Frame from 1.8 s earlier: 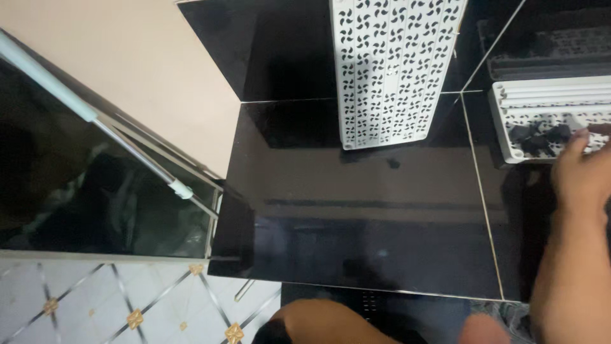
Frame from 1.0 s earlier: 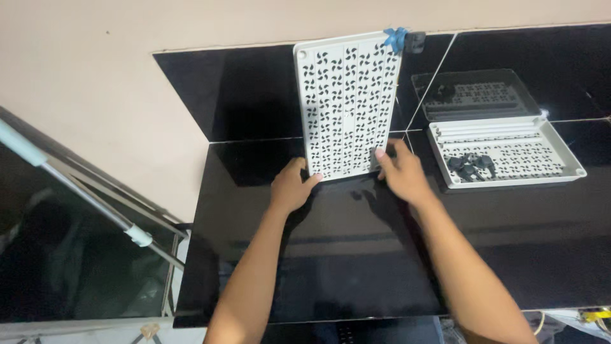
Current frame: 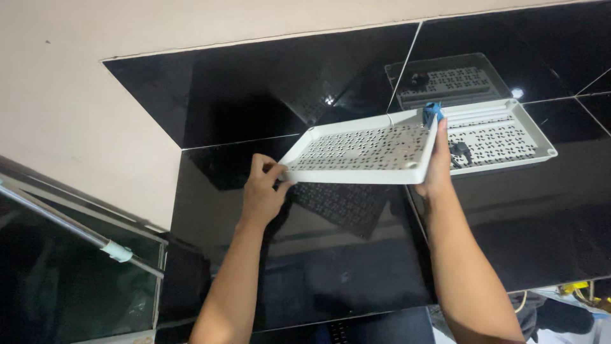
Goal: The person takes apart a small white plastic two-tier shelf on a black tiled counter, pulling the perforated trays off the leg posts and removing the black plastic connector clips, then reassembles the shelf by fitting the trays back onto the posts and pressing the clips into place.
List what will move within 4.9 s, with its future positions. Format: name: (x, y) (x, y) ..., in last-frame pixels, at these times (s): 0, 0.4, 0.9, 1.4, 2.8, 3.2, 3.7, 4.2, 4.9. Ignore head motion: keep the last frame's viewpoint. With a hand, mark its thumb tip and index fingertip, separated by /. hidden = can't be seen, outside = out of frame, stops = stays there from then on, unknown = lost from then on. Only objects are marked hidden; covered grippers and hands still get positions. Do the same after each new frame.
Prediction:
white perforated tray with blue tie: (361, 150) (336, 160) (325, 163) (322, 163) (333, 160) stops
white perforated tray: (492, 139) (492, 139) (492, 139) (492, 139) (492, 139) (492, 139) (492, 139) (481, 136) (471, 141)
left hand: (292, 184)/(286, 170) (287, 203)/(281, 194) (302, 204)/(284, 191) (277, 173)/(259, 158) (346, 199)/(357, 187) (378, 201)/(377, 181) (432, 176)/(428, 158) (435, 146)/(432, 137) (418, 144)/(414, 134)
right hand: (448, 125)/(414, 119) (402, 142)/(394, 146) (385, 155)/(389, 147) (383, 152)/(388, 144) (426, 133)/(425, 136) (439, 129)/(437, 131) (489, 149)/(491, 149) (494, 151)/(497, 154) (528, 161)/(550, 151)

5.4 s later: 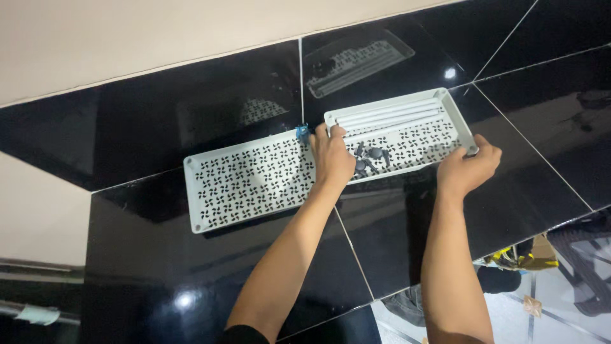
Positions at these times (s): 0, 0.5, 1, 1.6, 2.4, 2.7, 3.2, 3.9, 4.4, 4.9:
white perforated tray: (399, 135) (323, 144) (257, 173) (268, 171) (272, 169) (298, 154) (381, 139) (378, 143) (380, 145) (379, 140)
left hand: (340, 151)/(342, 131) (253, 157)/(258, 138) (197, 189)/(191, 175) (174, 198)/(173, 195) (198, 192)/(196, 177) (227, 175)/(218, 155) (349, 182)/(313, 132) (349, 174)/(322, 148) (335, 134)/(334, 129) (336, 134)/(336, 128)
right hand: (465, 152)/(475, 140) (384, 165)/(394, 155) (311, 196)/(326, 178) (350, 182)/(346, 187) (331, 177)/(338, 163) (361, 162)/(368, 150) (437, 136)/(450, 133) (433, 137)/(444, 134) (431, 139)/(440, 134) (423, 137)/(434, 130)

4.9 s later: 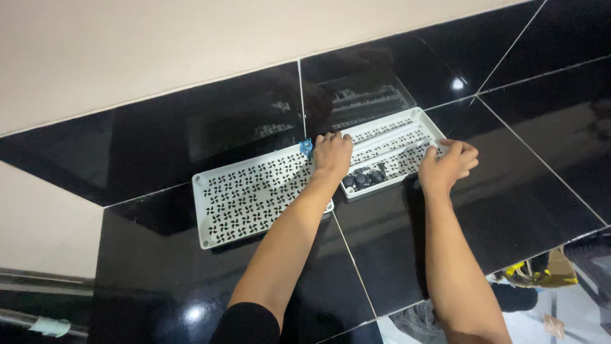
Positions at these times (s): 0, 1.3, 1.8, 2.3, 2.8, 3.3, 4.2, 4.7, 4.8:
white plastic post: hidden (235, 148) (188, 140) (181, 141) (162, 155) (159, 167) (145, 166) stops
left hand: (343, 148)/(343, 142) (208, 181)/(202, 180) (217, 191)/(208, 175) (218, 197)/(209, 182) (217, 197)/(208, 185) (215, 201)/(208, 182) (195, 192)/(177, 184) (301, 174)/(299, 167) (328, 166)/(329, 159)
right hand: (432, 150)/(443, 142) (242, 151)/(240, 149) (211, 153)/(213, 152) (204, 158)/(208, 153) (193, 181)/(195, 173) (192, 189)/(193, 183) (266, 162)/(266, 151) (399, 134)/(402, 136) (396, 135)/(399, 137)

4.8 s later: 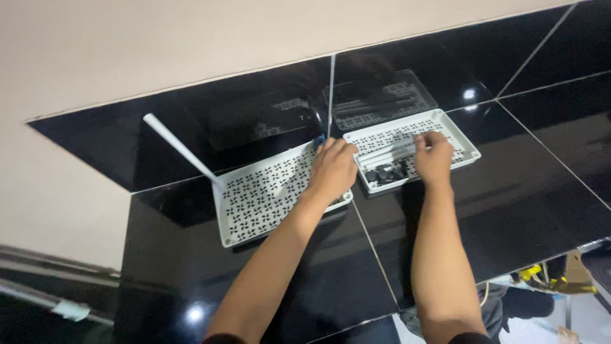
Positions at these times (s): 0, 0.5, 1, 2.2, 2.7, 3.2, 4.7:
white plastic post: (391, 148) (399, 135) (390, 118) (334, 101) (354, 104) (349, 108) (326, 104)
left hand: (351, 162)/(353, 154) (362, 159)/(362, 154) (353, 168)/(346, 157) (358, 209)/(336, 164) (361, 210)/(339, 172) (356, 206)/(355, 202) (332, 130)/(328, 125)
right hand: (418, 134)/(420, 137) (410, 135)/(413, 138) (361, 140)/(358, 148) (330, 139)/(333, 137) (329, 141)/(334, 143) (328, 143)/(330, 143) (321, 158)/(320, 150)

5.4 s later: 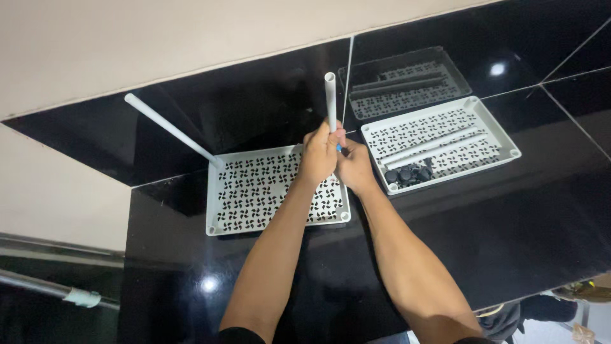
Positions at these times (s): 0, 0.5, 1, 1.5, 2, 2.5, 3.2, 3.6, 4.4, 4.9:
white plastic post: (429, 144) (429, 144) (418, 147) (424, 120) (350, 149) (245, 166) (218, 183) (196, 207) (186, 208) (182, 221)
left hand: (341, 128)/(341, 126) (339, 147)/(331, 133) (376, 154)/(378, 150) (359, 157)/(361, 153) (216, 184)/(208, 191) (227, 193)/(222, 198) (231, 198)/(230, 202) (229, 191)/(234, 202) (229, 187)/(229, 203) (225, 190)/(223, 201)
right hand: (333, 150)/(329, 148) (351, 134)/(357, 129) (436, 123)/(436, 125) (382, 129)/(376, 145) (314, 169)/(314, 170) (233, 193)/(238, 194) (218, 212)/(222, 206) (211, 222)/(212, 215) (211, 224)/(209, 215) (214, 232)/(210, 222)

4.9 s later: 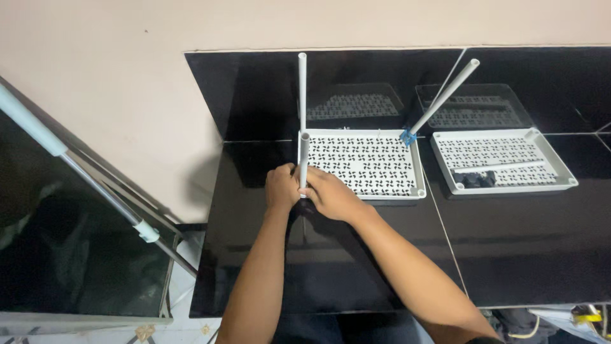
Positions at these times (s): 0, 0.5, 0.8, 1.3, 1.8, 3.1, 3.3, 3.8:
white plastic post: (499, 166) (499, 166) (499, 166) (499, 166) (486, 172) (452, 150) (453, 156) (456, 177)
left hand: (302, 165)/(295, 176) (283, 159)/(283, 167) (254, 159)/(260, 174) (446, 170)/(441, 166) (456, 172)/(452, 167) (411, 205)/(406, 192) stops
right hand: (301, 191)/(299, 181) (358, 187)/(359, 181) (440, 154)/(441, 153) (515, 158)/(516, 162) (517, 162)/(519, 165) (424, 175)/(425, 179) (420, 185)/(424, 184) (420, 193)/(422, 193)

